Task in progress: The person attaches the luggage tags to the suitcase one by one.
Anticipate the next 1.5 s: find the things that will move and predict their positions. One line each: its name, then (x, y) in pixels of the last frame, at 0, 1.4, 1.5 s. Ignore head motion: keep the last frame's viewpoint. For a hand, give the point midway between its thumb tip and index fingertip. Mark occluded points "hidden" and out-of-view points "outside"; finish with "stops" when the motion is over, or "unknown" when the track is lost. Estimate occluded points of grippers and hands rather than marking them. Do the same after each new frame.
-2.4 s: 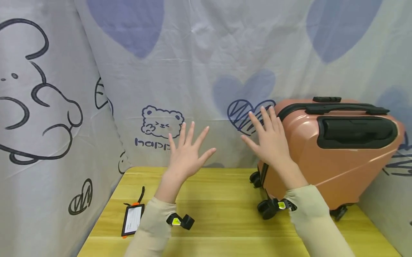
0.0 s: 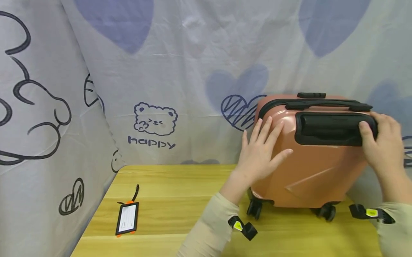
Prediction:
rose-gold suitcase: (309, 151) (254, 145) (248, 144)
left hand: (282, 135) (225, 118) (221, 117)
right hand: (362, 117) (284, 114) (278, 114)

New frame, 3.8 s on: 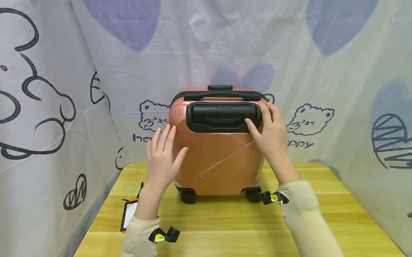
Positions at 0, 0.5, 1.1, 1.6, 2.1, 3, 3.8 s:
left hand: (181, 137) (164, 151) (141, 164) (129, 177) (123, 193) (135, 199) (137, 196)

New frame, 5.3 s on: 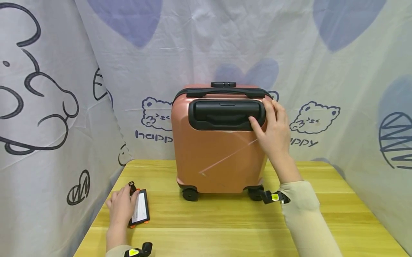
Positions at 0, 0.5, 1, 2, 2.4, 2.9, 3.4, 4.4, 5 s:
black and orange luggage tag: (140, 207) (142, 205) (142, 195) (149, 175) (155, 163) (162, 149) (172, 138) (198, 119) (208, 113)
left hand: (137, 185) (140, 187) (140, 183) (144, 163) (150, 151) (157, 134) (167, 121) (193, 104) (203, 98)

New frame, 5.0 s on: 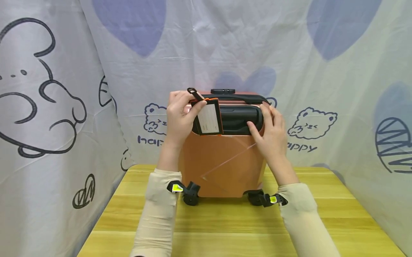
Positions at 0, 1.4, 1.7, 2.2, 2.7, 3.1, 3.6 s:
black and orange luggage tag: (208, 118) (223, 118) (224, 118) (225, 116) stops
left hand: (203, 103) (220, 98) stops
right hand: (251, 115) (252, 115) (252, 115) (253, 115) (257, 108) (253, 95) (231, 90)

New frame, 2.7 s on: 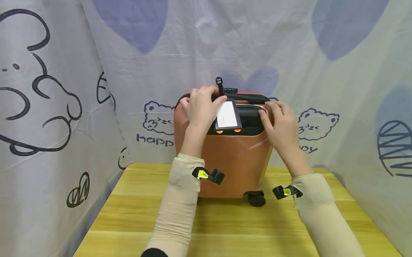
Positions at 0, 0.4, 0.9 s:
right hand: (259, 108) (255, 94) (233, 89)

